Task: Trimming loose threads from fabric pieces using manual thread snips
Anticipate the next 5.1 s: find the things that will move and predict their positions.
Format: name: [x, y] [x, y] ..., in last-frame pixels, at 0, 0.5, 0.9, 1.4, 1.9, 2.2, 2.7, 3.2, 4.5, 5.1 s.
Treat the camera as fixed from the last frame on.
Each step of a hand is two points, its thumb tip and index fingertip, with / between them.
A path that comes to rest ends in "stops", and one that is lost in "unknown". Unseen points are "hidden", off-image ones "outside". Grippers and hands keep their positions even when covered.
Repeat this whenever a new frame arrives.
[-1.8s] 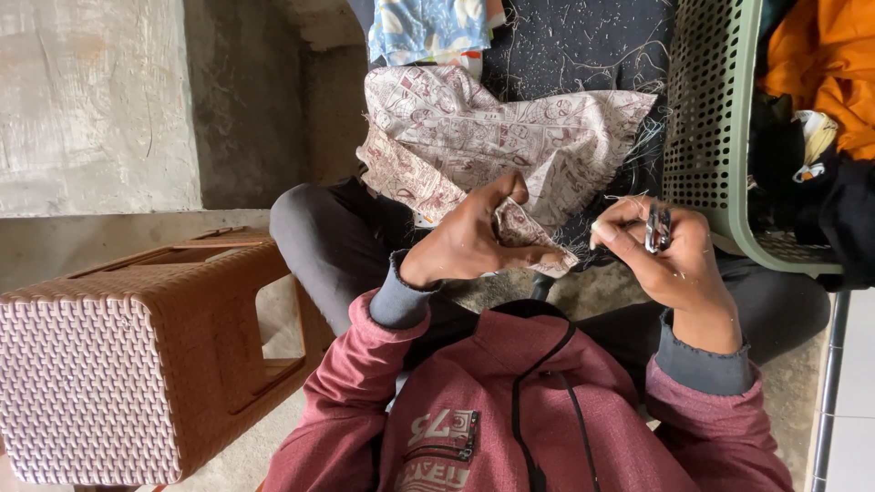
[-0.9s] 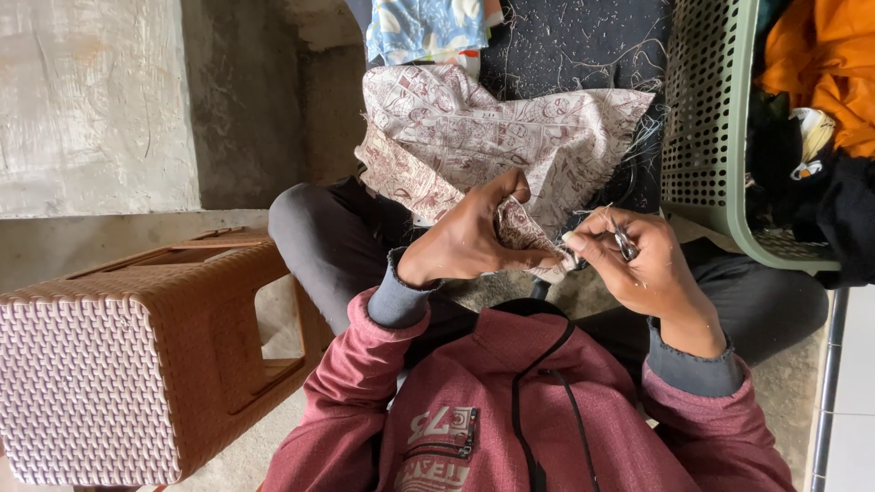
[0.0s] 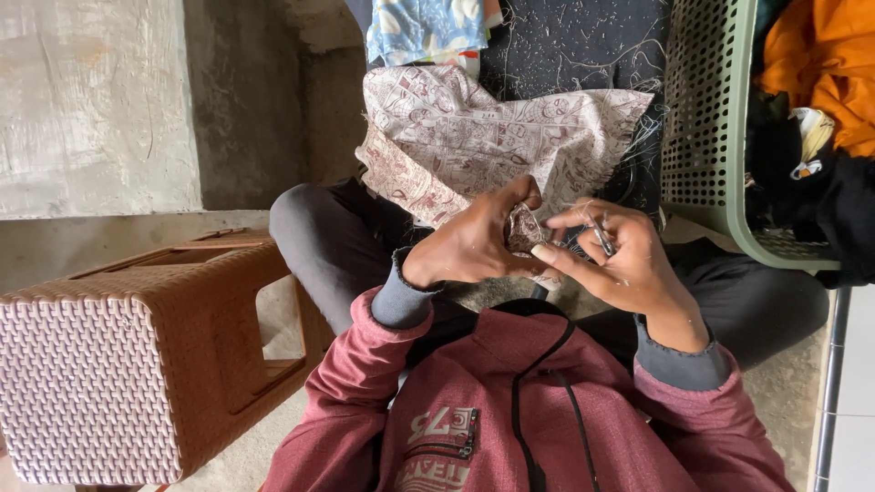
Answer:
metal thread snips: [602, 239] [607, 236] [619, 226] [592, 237] [603, 234] [603, 237] [611, 235] [625, 230] [609, 221] [618, 225]
left hand: [548, 279]/[552, 216] [540, 286]/[553, 221] [543, 284]/[554, 217] [547, 282]/[557, 222] [529, 249]/[527, 234] [539, 249]/[520, 231] [546, 272]/[507, 247] [547, 276]/[507, 242] [517, 231]/[525, 233] [494, 211]/[502, 227]
right hand: [537, 256]/[596, 277] [554, 242]/[554, 242] [565, 224]/[569, 232] [545, 252]/[549, 248] [556, 236]/[558, 253] [552, 238]/[559, 255] [554, 235]/[555, 248] [567, 231]/[571, 240] [561, 241]/[563, 232] [555, 240]/[556, 231]

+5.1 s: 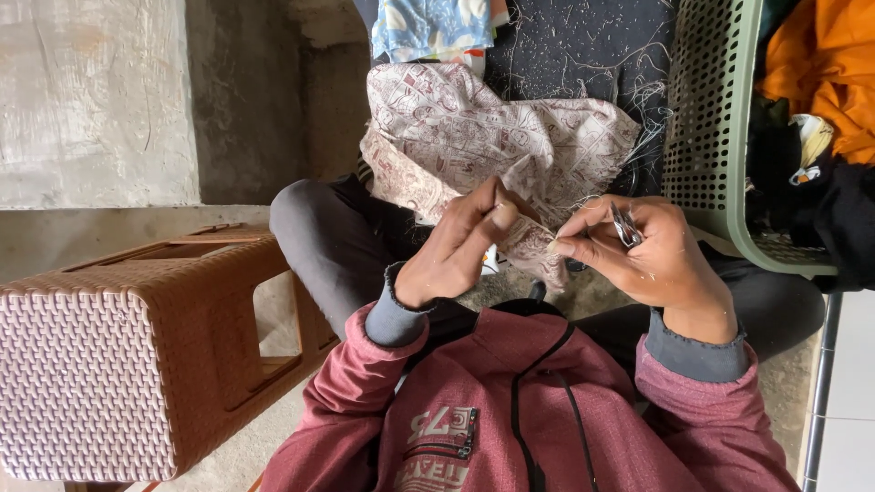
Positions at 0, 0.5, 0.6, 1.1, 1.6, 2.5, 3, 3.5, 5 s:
metal thread snips: [625, 227] [641, 232] [640, 232] [600, 237] [607, 233] [650, 213] [674, 217] [661, 222] [606, 228]
left hand: [502, 211]/[509, 227] [542, 262]/[490, 222] [542, 270]/[493, 220] [531, 297]/[527, 230] [526, 304]/[531, 232] [533, 304]/[529, 233] [510, 229]/[497, 208] [532, 244]/[473, 195] [539, 259]/[525, 200]
right hand: [561, 241]/[563, 232] [566, 252]/[567, 233] [569, 251]/[563, 225] [548, 268]/[546, 251] [559, 261]/[562, 267] [591, 233]/[592, 244] [614, 236]/[616, 244] [603, 236]/[601, 244] [528, 240]/[573, 268]

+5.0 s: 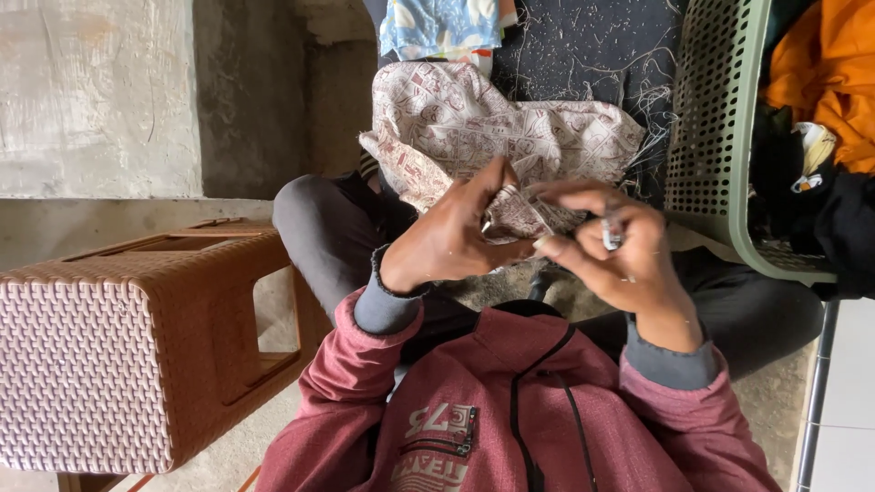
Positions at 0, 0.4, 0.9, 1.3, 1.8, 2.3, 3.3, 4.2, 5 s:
white fabric with maroon print: [498, 148] [496, 156] [496, 162] [496, 163] [494, 166] [498, 163] [493, 163] [496, 160] [498, 153]
metal thread snips: [612, 228] [632, 222] [641, 239] [694, 208] [652, 217] [572, 211] [606, 210] [618, 207] [610, 206]
left hand: [545, 258]/[533, 199] [508, 251]/[490, 212] [502, 206]/[453, 194] [503, 215]/[447, 186] [474, 208]/[402, 177] [490, 239]/[441, 194] [437, 151]/[353, 131] [503, 213]/[472, 159] [537, 241]/[495, 182]
right hand: [535, 238]/[579, 268] [565, 224]/[574, 226] [576, 248]/[587, 245] [631, 197]/[620, 216] [618, 243]/[652, 236] [523, 229]/[520, 178] [550, 251]/[553, 224] [550, 218]/[542, 195] [531, 205]/[534, 209]

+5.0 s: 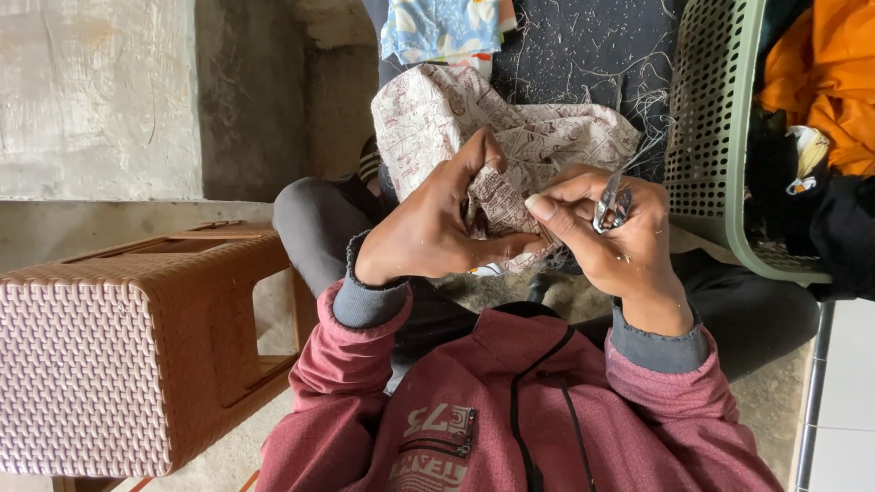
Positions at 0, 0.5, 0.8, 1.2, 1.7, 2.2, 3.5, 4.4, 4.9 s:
metal thread snips: [611, 205] [615, 198] [608, 223] [611, 221] [623, 209] [600, 215] [727, 179] [699, 229] [712, 230]
left hand: [539, 240]/[499, 181] [537, 245]/[498, 186] [533, 239]/[493, 183] [537, 241]/[497, 186] [532, 228]/[476, 178] [526, 226]/[475, 187] [588, 350]/[591, 355] [573, 250]/[588, 239] [594, 227]/[521, 166]
right hand: [533, 205]/[536, 209] [546, 193]/[544, 189] [539, 228]/[547, 230] [546, 227]/[546, 226] [561, 204]/[558, 203] [534, 213]/[540, 216] [646, 177]/[653, 185] [618, 247]/[615, 242] [627, 193]/[638, 202]

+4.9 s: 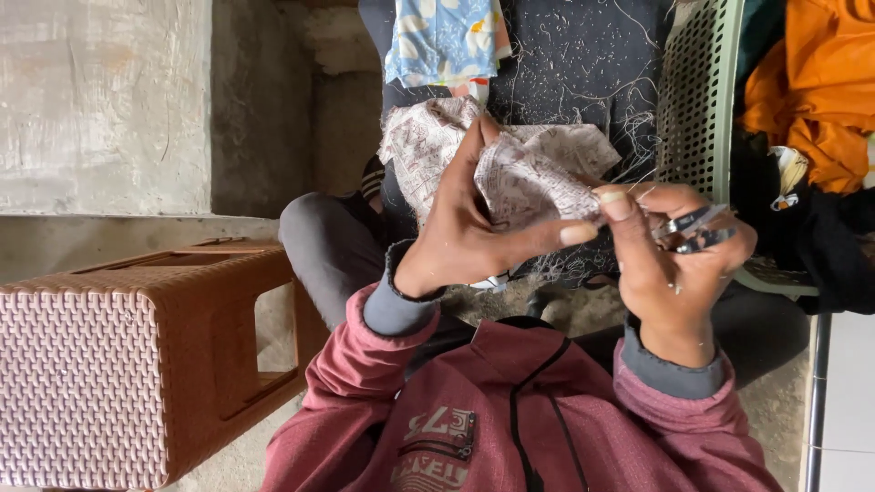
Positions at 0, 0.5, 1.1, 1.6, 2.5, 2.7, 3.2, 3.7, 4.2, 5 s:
white fabric with maroon print: [503, 169] [499, 168] [495, 168] [485, 164] [489, 174] [485, 174] [485, 168] [486, 174] stops
metal thread snips: [693, 231] [664, 223] [712, 212] [752, 181] [758, 196] [745, 199] [713, 208] [739, 195] [725, 192] [633, 223]
left hand: [582, 223]/[514, 168] [564, 219]/[516, 148] [553, 253]/[510, 173] [545, 270]/[544, 160] [465, 159]/[458, 183] [434, 129]/[440, 162] [501, 185]/[423, 86] [486, 226]/[442, 96] [481, 161]/[478, 134] [504, 237]/[429, 106]
right hand: [614, 198]/[625, 206] [596, 194]/[606, 209] [643, 172]/[636, 189] [682, 149]/[679, 169] [693, 167]/[693, 189] [676, 175]/[673, 191] [651, 184]/[645, 200] [679, 169]/[677, 185] [687, 175]/[675, 185] [560, 226]/[561, 227]

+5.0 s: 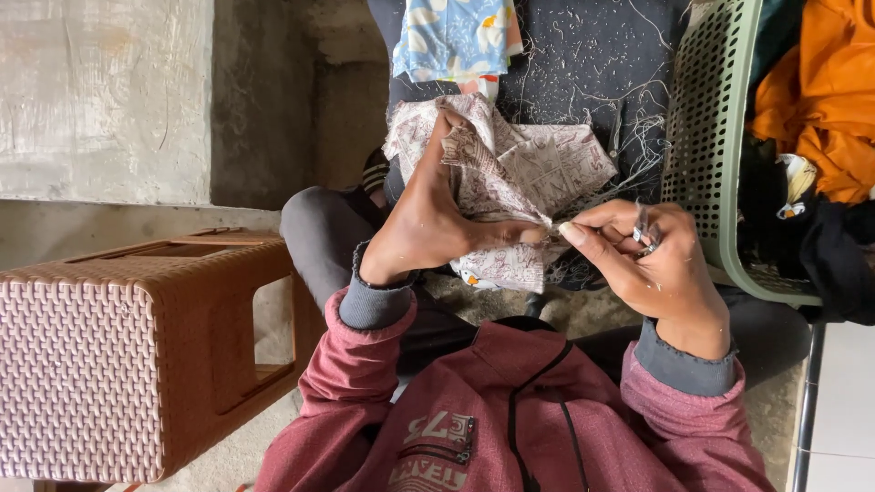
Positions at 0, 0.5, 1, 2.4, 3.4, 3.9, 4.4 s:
metal thread snips: [645, 232] [649, 230] [657, 234] [664, 262] [631, 248] [630, 246] [614, 252]
left hand: [514, 243]/[442, 106] [514, 250]/[461, 111] [517, 187]/[476, 138] [519, 176]/[442, 175] [537, 205]/[471, 201] [546, 193]/[468, 193] [553, 199]/[472, 192]
right hand: [571, 233]/[572, 234] [573, 226]/[579, 227] [580, 231]/[579, 233] [560, 261]/[582, 227] [548, 257]/[554, 253] [555, 246]/[552, 234] [532, 263]/[554, 285]

